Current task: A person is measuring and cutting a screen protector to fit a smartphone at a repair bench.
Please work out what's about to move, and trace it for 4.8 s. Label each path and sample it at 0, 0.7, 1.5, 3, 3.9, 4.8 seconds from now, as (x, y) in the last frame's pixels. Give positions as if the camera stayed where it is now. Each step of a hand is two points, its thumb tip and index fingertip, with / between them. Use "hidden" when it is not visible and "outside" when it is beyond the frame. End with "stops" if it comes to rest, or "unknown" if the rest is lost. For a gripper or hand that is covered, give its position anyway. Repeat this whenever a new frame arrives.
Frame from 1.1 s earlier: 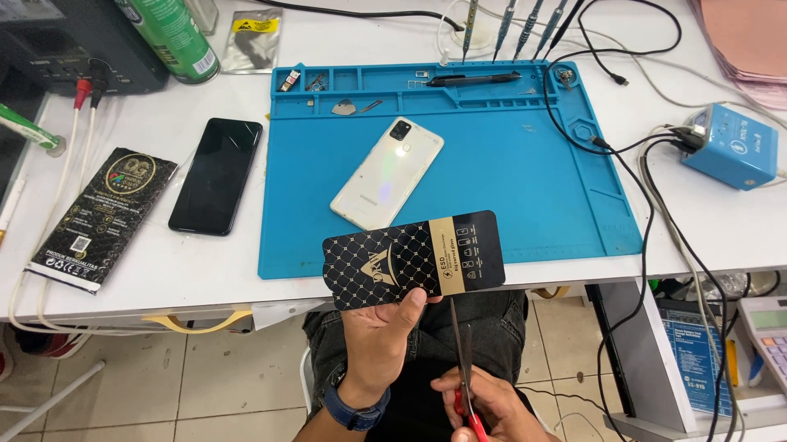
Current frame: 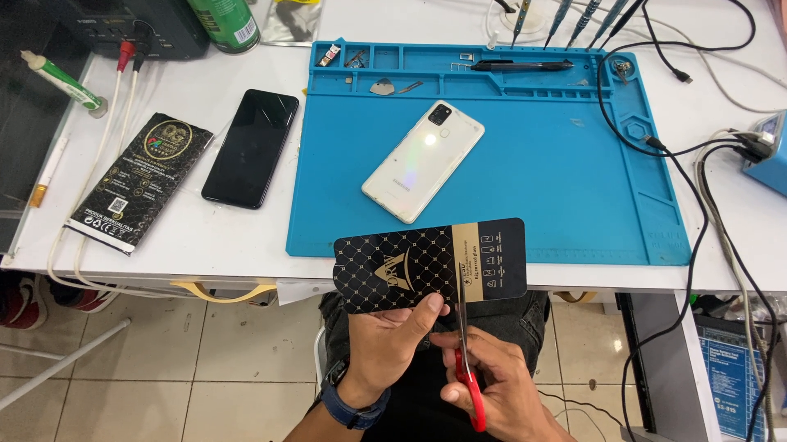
black and gold screen protector card: (421, 265) (405, 269) (396, 275) (394, 281) (392, 283) (391, 288)
left hand: (438, 300)/(424, 263) (423, 298)/(438, 280) (445, 302)/(436, 278) (443, 304)/(439, 281) (442, 306)/(445, 312) (435, 332)/(445, 309)

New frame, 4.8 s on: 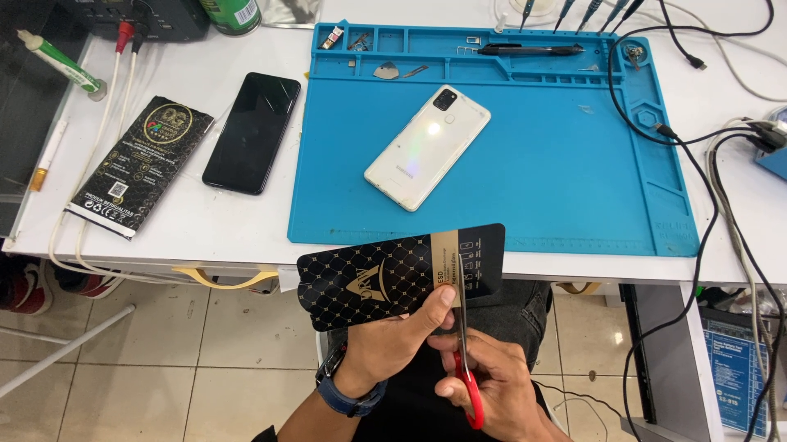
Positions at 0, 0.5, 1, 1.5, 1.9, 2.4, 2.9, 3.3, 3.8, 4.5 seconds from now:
red-handled scissors: (464, 346) (468, 346) (474, 348) (474, 347) (471, 349) (475, 344) (485, 323) (495, 277) (546, 275) (636, 311)
black and gold screen protector card: (393, 277) (401, 286) (409, 293) (406, 304) (401, 305) (405, 315) (416, 296) (436, 234) (368, 240) hidden
left hand: (437, 322)/(447, 299) (453, 311)/(449, 327) (462, 307)/(453, 328) (454, 332)/(460, 311) (442, 329)/(463, 318) (449, 330)/(458, 314) (455, 325)/(471, 309) (490, 251)/(484, 226) (415, 239)/(426, 253) (380, 312)/(389, 309)
right hand: (438, 384)/(433, 342) (446, 390)/(449, 375) (450, 391)/(451, 371) (452, 393)/(459, 377) (446, 396)/(452, 377) (451, 390)/(464, 378) (460, 361)/(469, 355) (472, 297)/(467, 306) (542, 295)/(504, 286) (610, 331)/(591, 302)

